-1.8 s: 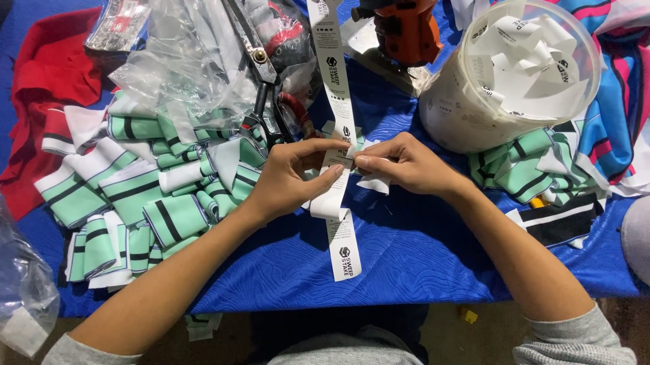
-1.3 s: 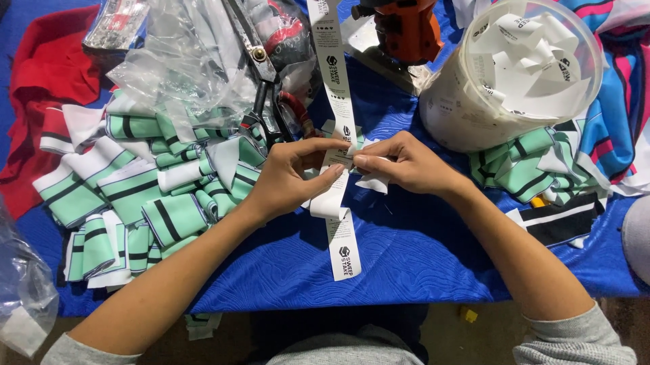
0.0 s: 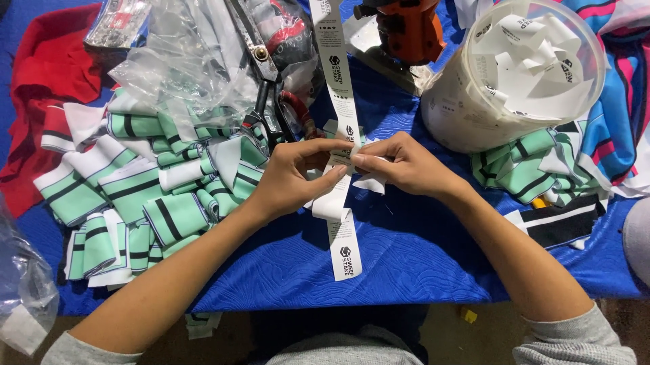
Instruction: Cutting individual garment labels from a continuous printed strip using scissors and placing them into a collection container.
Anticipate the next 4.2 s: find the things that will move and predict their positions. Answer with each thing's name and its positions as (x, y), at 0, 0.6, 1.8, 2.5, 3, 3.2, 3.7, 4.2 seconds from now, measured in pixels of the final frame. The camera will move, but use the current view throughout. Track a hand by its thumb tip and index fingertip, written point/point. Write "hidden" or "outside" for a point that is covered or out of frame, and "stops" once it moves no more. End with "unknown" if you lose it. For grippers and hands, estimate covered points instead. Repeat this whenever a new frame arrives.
long white printed label strip: (343, 107) (344, 108) (340, 82) stops
small thread snips with white-wrapped handle: (362, 160) (361, 161) (383, 150) (403, 139) (393, 165) (389, 157) (392, 144) hidden
cut white garment label: hidden hidden (336, 176) (368, 156) (350, 144) (351, 148) (353, 153) (555, 94)
left hand: (344, 173)/(351, 145) (346, 174)/(353, 144) (328, 145)/(321, 102) (357, 179)/(358, 169) (339, 155)/(341, 151) (345, 160)/(341, 144) (346, 138)/(355, 133) (570, 122)/(515, 133)
right hand: (352, 162)/(371, 187) (350, 161)/(370, 188) (360, 153)/(359, 139) (377, 135)/(377, 141) (364, 164)/(354, 164) (367, 156)/(351, 152) (377, 140)/(367, 134) (364, 159)/(384, 167)

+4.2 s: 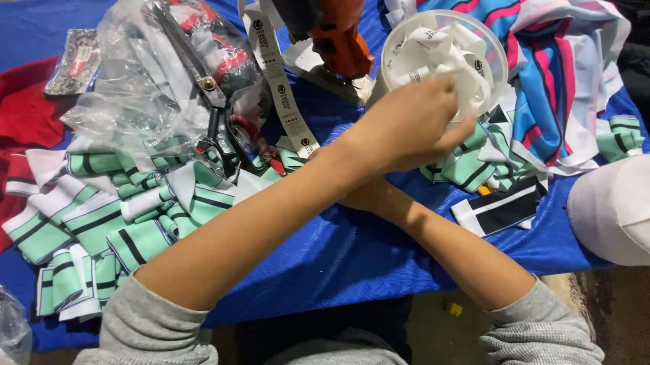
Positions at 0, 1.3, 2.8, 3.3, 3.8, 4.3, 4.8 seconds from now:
long white printed label strip: (281, 93) (281, 95) (277, 106) (280, 109) (289, 113) stops
small thread snips with white-wrapped handle: hidden (338, 139) (332, 152) (325, 156) (329, 168) stops
left hand: (475, 115)/(440, 129) (303, 165)/(308, 155) (292, 157)/(292, 139) (292, 156)/(292, 143) (308, 174)/(310, 151) (312, 186)/(317, 162) (312, 186)/(316, 158)
right hand: (319, 168)/(337, 172) (323, 139)/(315, 140) (313, 151)/(311, 151) (320, 149)/(320, 175) (322, 168)/(317, 184) (324, 173)/(323, 190) (322, 171)/(317, 188)

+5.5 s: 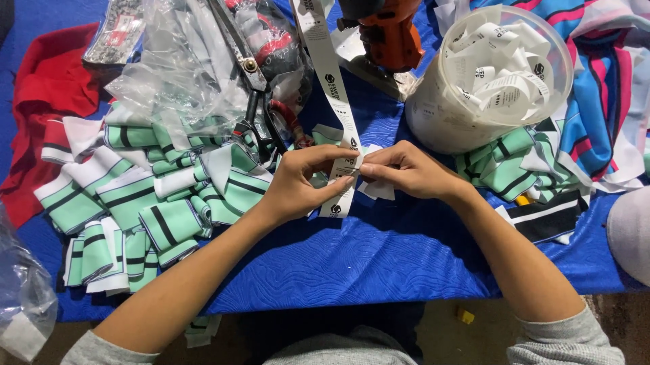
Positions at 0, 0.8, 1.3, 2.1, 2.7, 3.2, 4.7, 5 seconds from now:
long white printed label strip: (339, 107) (339, 107) (340, 108) (342, 109) (341, 110) (340, 109) (322, 76) (322, 76)
small thread snips with white-wrapped handle: (366, 169) (363, 167) (363, 167) (361, 167) (359, 166) (357, 166) (377, 158) (377, 158)
left hand: (350, 180)/(358, 152) (351, 179)/(359, 151) (352, 179)/(360, 151) (350, 178)/(358, 149) (350, 180)/(358, 151) (350, 180)/(358, 149) (342, 156)/(332, 112) (344, 157)/(337, 117)
right hand: (359, 169)/(352, 184) (360, 167)/(353, 180) (357, 167)/(357, 189) (352, 166)/(368, 193) (354, 166)/(371, 191) (353, 167)/(366, 190) (349, 162)/(352, 142) (356, 150)/(352, 142)

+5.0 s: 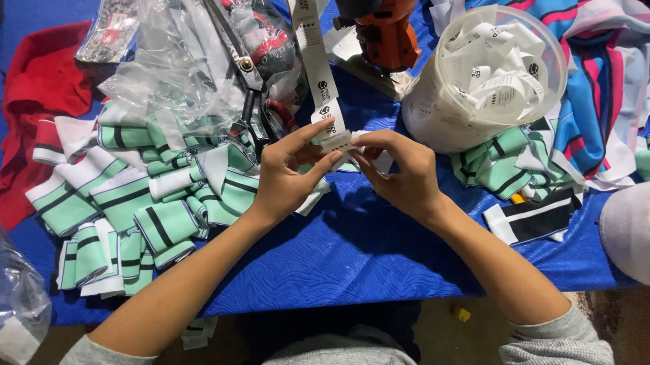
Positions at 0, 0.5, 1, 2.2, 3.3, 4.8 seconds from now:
long white printed label strip: (320, 76) (325, 97) (326, 108) (326, 102) (320, 111) (326, 107)
small thread snips with white-wrapped handle: (381, 160) (381, 160) (381, 160) (369, 125) (362, 174) (377, 163)
left hand: (341, 156)/(333, 116) (347, 168)/(339, 126) (353, 184)/(349, 136) (341, 167)/(346, 158) (327, 145)/(319, 110) (330, 150)/(313, 107)
right hand: (352, 149)/(348, 141) (449, 87)/(459, 84) (442, 97)/(455, 88) (375, 133)/(373, 105) (337, 193)/(348, 199) (348, 181)/(357, 180)

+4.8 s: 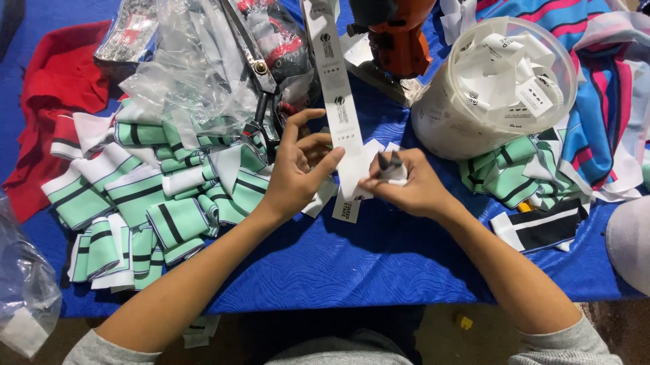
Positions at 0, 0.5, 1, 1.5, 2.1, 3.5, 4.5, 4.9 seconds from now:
small thread snips with white-wrapped handle: (391, 168) (387, 172) (379, 178) (383, 189) (373, 155) (372, 170) stops
left hand: (342, 153)/(327, 111) (350, 163)/(346, 132) (354, 166)/(348, 144) (359, 178)/(355, 149) (346, 158)/(347, 132) (357, 183)/(367, 154) stops
right hand: (358, 185)/(368, 185) (357, 186)/(365, 191) (353, 193)/(365, 196) (357, 204)/(369, 205) (373, 144)/(362, 163) (367, 172)/(371, 203) stops

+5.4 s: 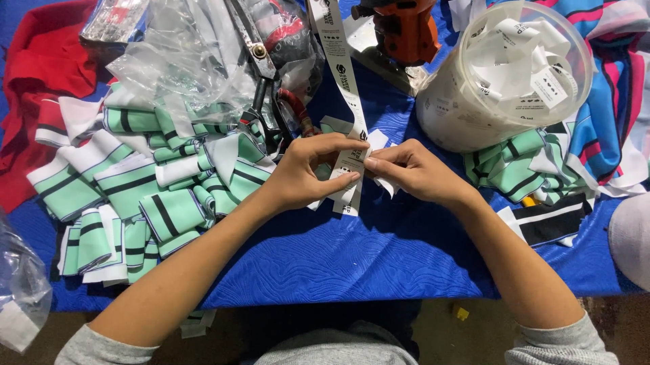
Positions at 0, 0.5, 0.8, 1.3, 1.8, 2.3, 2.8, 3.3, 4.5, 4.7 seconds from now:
small thread snips with white-wrapped handle: (371, 162) (370, 162) (371, 160) (370, 162) (369, 161) (368, 161) (367, 161) (367, 161) (388, 149) (385, 152)
left hand: (358, 177)/(368, 145) (360, 175)/(370, 143) (356, 169)/(369, 141) (359, 175)/(372, 144) (358, 178)/(372, 145) (356, 178)/(370, 146) (357, 179)/(372, 146) (358, 179)/(373, 144) (352, 157)/(355, 140) (350, 154)/(354, 141)
right hand: (368, 163)/(365, 188) (365, 162)/(360, 187) (368, 160)/(360, 182) (363, 161)/(375, 191) (361, 163)/(377, 190) (360, 162)/(378, 190) (359, 162)/(381, 191) (360, 163)/(373, 190) (364, 157)/(364, 154) (361, 159)/(360, 151)

